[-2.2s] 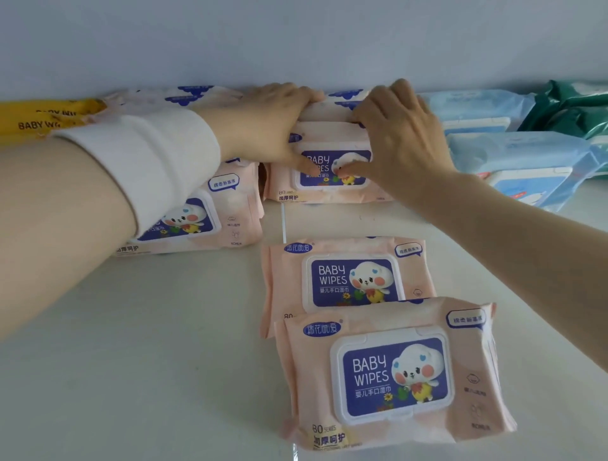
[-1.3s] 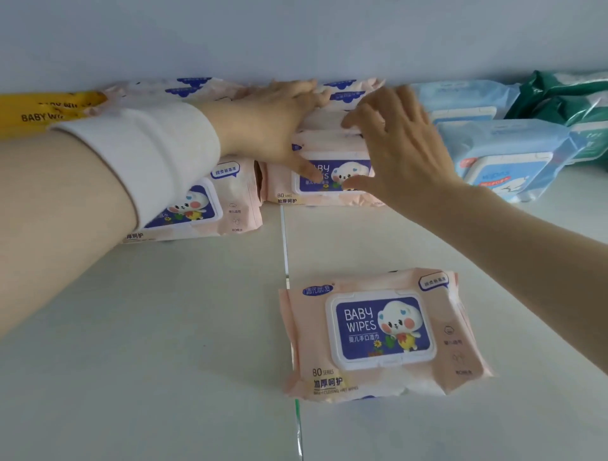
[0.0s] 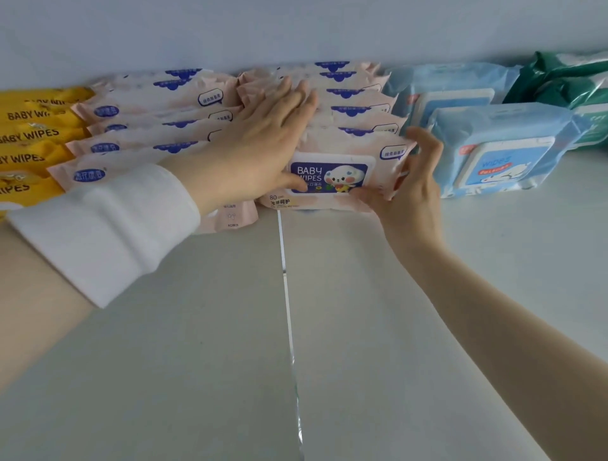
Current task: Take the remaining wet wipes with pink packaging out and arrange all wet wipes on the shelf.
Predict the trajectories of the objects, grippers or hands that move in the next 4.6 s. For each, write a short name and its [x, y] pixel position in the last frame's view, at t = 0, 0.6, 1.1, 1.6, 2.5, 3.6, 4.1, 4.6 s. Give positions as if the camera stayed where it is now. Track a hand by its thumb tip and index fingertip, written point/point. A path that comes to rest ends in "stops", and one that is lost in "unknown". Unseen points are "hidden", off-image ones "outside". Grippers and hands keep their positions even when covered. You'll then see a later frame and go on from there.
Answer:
pink baby wipes pack: [333, 171] [330, 172] [325, 171] [341, 195] stops
light blue wipes pack: [502, 152] [502, 152] [502, 152] [506, 156] [471, 133] [434, 136] [426, 159] [426, 159]
green alcohol wipes pack: [579, 105] [579, 105] [579, 105] [579, 105] [579, 105] [579, 105] [579, 105] [555, 116]
left hand: [307, 184]/[311, 83] [320, 186]/[299, 82] [324, 179]/[299, 78] [505, 162]/[483, 74] [470, 154]/[435, 59] [429, 149]/[419, 83] [531, 135]/[521, 49] [575, 127]/[579, 58]
right hand: [353, 188]/[401, 132] [350, 183]/[384, 164] [371, 193]/[402, 187] [563, 175]/[569, 88] [504, 160]/[552, 105] [458, 154]/[479, 136] [562, 181]/[566, 146] outside

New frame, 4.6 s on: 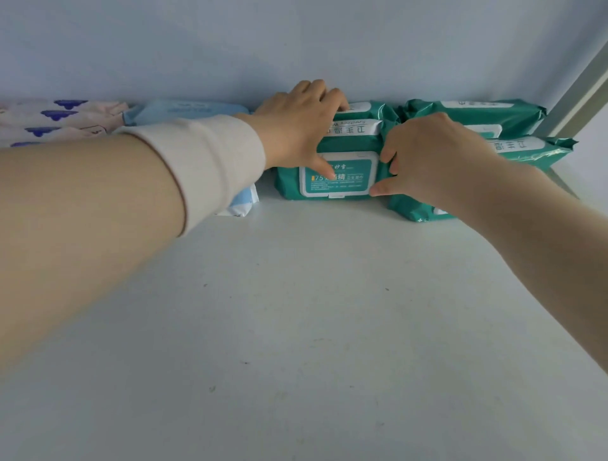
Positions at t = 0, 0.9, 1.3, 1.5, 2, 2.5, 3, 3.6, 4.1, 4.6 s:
green alcohol wipes pack: [334, 164] [319, 164] [317, 166] [316, 166] [339, 169] stops
green alcohol wipes pack: [508, 162] [508, 162] [508, 162] [508, 162] [508, 162] [469, 183] [442, 167] [431, 163] [431, 157] [450, 142]
left hand: [332, 178]/[338, 110] [301, 167]/[316, 110] [286, 173]/[312, 114] [286, 173]/[311, 113] [392, 187]/[382, 141] [466, 213]/[494, 106] [426, 181]/[469, 105] [442, 169]/[451, 100] [445, 172]/[461, 86] [452, 388]/[470, 316]
right hand: [362, 187]/[383, 149] [328, 178]/[367, 177] [317, 189]/[366, 180] [318, 192]/[367, 179] [472, 267]/[508, 243] [492, 209]/[575, 138] [462, 189]/[492, 152] [463, 180]/[490, 161] [474, 182]/[533, 145] [563, 449]/[604, 391]

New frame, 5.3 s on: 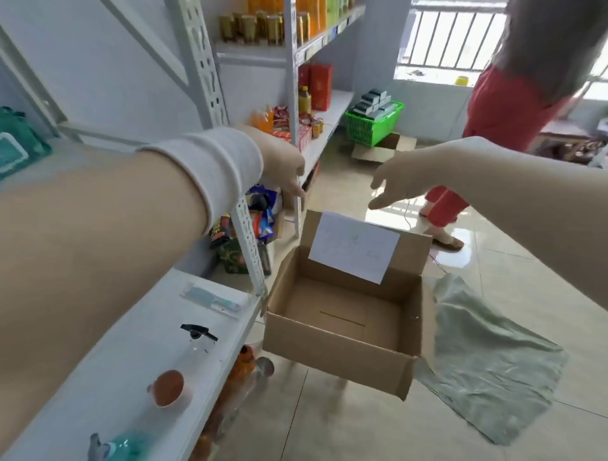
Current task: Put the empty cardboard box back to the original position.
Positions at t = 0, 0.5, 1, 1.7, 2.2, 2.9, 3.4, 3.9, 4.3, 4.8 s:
cardboard box with paper label: [347, 309] [347, 309] [349, 297] [358, 292] [381, 262] outside outside hidden hidden hidden
left hand: [306, 193]/[298, 172] [364, 238]/[360, 226] [299, 280]/[286, 265] [289, 264]/[282, 270] [285, 248]/[277, 260] outside unknown
right hand: [363, 202]/[374, 186] [414, 258]/[425, 255] [411, 318]/[429, 319] [441, 297]/[444, 306] [479, 246]/[483, 254] [388, 306]/[384, 296] outside unknown

